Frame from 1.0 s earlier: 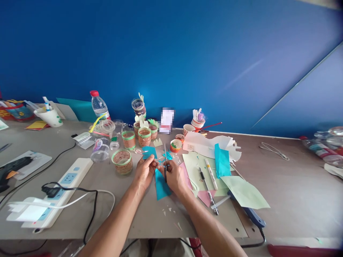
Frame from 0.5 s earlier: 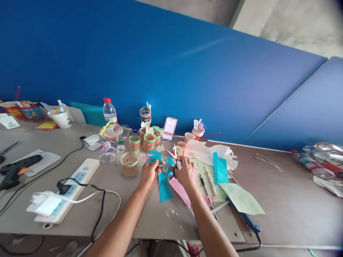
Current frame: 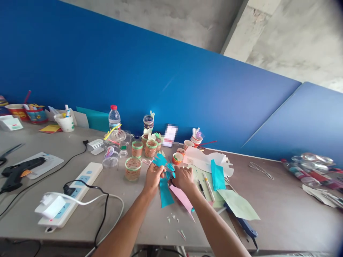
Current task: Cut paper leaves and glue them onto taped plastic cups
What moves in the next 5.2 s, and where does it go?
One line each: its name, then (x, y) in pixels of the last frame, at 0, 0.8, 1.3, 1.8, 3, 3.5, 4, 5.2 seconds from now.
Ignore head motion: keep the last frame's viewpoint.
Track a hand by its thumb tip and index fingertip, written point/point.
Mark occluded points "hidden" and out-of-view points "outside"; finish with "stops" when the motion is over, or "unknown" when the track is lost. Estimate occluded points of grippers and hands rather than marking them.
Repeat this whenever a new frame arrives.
blue paper leaf cutout: (160, 161) (160, 160) (161, 160) (166, 163) (158, 167) (153, 166) (147, 162) (154, 165)
plastic cup wrapped in brown and green tape: (133, 168) (133, 168) (133, 168) (133, 168) (133, 168) (134, 168) (135, 169) (152, 185)
left hand: (164, 164)/(161, 168) (165, 164)/(161, 168) (166, 165)/(162, 169) (171, 167)/(168, 171) (128, 167)/(134, 163) (141, 172)/(136, 153) (136, 172)/(137, 162) (149, 175)/(151, 171)
right hand: (173, 179)/(176, 171) (175, 170)/(171, 167) unknown

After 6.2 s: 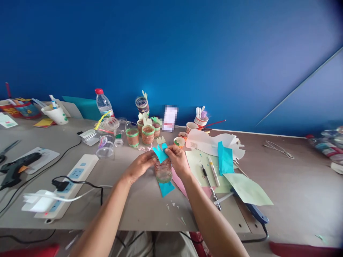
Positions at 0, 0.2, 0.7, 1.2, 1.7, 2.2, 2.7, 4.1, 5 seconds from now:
plastic cup wrapped in brown and green tape: (163, 170) (162, 170) (161, 171) (161, 172) (161, 174) (159, 178) (158, 178) (157, 175) (156, 175)
left hand: (159, 158)/(164, 154) (158, 157)/(164, 151) (158, 162)/(163, 153) (156, 158)/(159, 159) (154, 160)/(158, 160) (152, 164)/(155, 163) (151, 163)/(153, 162) (151, 161)/(152, 159) (149, 160)/(151, 158)
right hand: (165, 149)/(164, 152) (165, 149)/(164, 152) (165, 150)/(164, 153) (164, 150)/(164, 153) (171, 146)/(172, 151) (168, 149)/(169, 154) (167, 156)/(168, 162) (219, 175)/(213, 178) (236, 193)/(228, 190)

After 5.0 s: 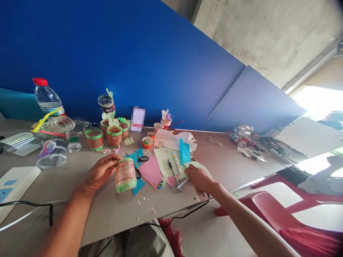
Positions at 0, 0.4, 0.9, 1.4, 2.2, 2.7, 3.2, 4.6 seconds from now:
plastic cup wrapped in brown and green tape: (125, 175) (125, 174) (125, 173) (125, 173) (125, 174) (125, 174) (122, 179) (115, 184)
white glue pen with yellow band: (177, 164) (177, 164) (177, 164) (178, 159) (143, 149) (144, 150) (141, 161) (127, 162)
small white pen cap: hidden hidden hidden hidden (142, 145) (143, 145) (141, 148) (124, 161)
left hand: (118, 161)/(120, 159) (118, 162)/(119, 160) (117, 161)/(119, 158) (119, 160)/(120, 159) (119, 161)/(120, 160) (120, 162)/(121, 161) (121, 163)/(122, 163) (125, 158)/(126, 159)
right hand: (192, 176)/(187, 176) (181, 157)/(178, 161) (173, 151)/(172, 154) (172, 149)/(171, 152) (142, 147)/(143, 153) (143, 146)/(144, 152) (140, 148)/(141, 153) (131, 165)/(128, 166)

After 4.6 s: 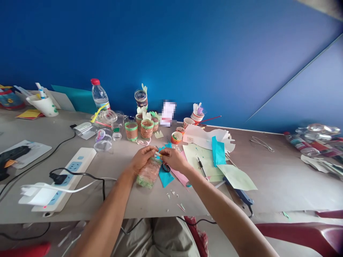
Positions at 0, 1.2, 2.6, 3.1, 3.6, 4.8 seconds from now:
plastic cup wrapped in brown and green tape: (148, 173) (155, 165) (155, 164) (157, 163) (156, 162) (155, 161)
white glue pen with yellow band: (160, 154) (160, 148) (174, 149) (178, 140) (175, 148) (174, 152)
small white pen cap: (156, 153) (153, 147) (151, 144) stops
left hand: (157, 150)/(157, 151) (154, 147)/(155, 146) (138, 144)/(141, 146) (149, 149)/(151, 152) stops
right hand: (162, 158)/(159, 158) (161, 149)/(156, 150) (172, 139)/(169, 136) (182, 139)/(175, 136) (172, 149)/(169, 145) (167, 151)/(163, 152)

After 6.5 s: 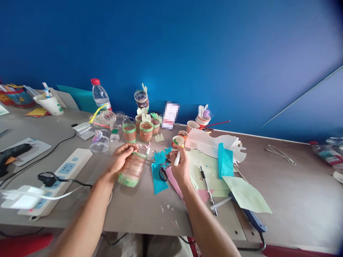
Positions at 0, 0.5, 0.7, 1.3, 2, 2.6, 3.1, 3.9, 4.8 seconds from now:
blue paper leaf cutout: (159, 157) (159, 157) (159, 157) (159, 157) (156, 158) (156, 158) (149, 153) (131, 142) (135, 144)
plastic cup wrapped in brown and green tape: (133, 166) (144, 164) (141, 164) (143, 166) (147, 177) (148, 178) (146, 173) (129, 164) (131, 167)
white glue pen with yellow band: (178, 156) (171, 158) (170, 157) (169, 156) (173, 158) (172, 158) (174, 155) (187, 140) (163, 139)
left hand: (136, 147)/(136, 149) (138, 150)/(140, 150) (138, 149)/(139, 149) (140, 150)/(142, 151) (147, 156)/(149, 157) (149, 159)/(151, 159) (146, 155)/(146, 155) (129, 145)/(129, 144) (134, 149)/(133, 147)
right hand: (172, 154)/(171, 148) (169, 158)/(167, 149) (169, 157)/(168, 150) (167, 157)/(164, 149) (164, 159)/(167, 149) (163, 158)/(167, 148) (167, 156)/(171, 144) (182, 135)/(178, 141) (158, 137)/(158, 143)

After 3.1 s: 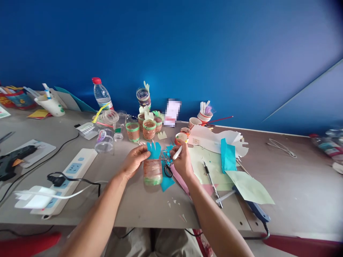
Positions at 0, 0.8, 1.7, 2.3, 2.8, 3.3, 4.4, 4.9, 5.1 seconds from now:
blue paper leaf cutout: (154, 151) (135, 141) (139, 143) (140, 143) (132, 139) (125, 135) (117, 136) stops
plastic cup wrapped in brown and green tape: (153, 170) (140, 160) (140, 164) (143, 164) (139, 158) (135, 153) (131, 150) stops
white glue pen with yellow band: (178, 151) (192, 137) (166, 137) (162, 139) (159, 140) (157, 141) (153, 145) stops
left hand: (151, 152)/(151, 153) (134, 143)/(133, 142) (139, 147)/(137, 145) (140, 147)/(140, 145) unknown
right hand: (171, 153)/(175, 141) (186, 131)/(182, 138) (161, 135)/(161, 141) (159, 134)/(161, 141) unknown

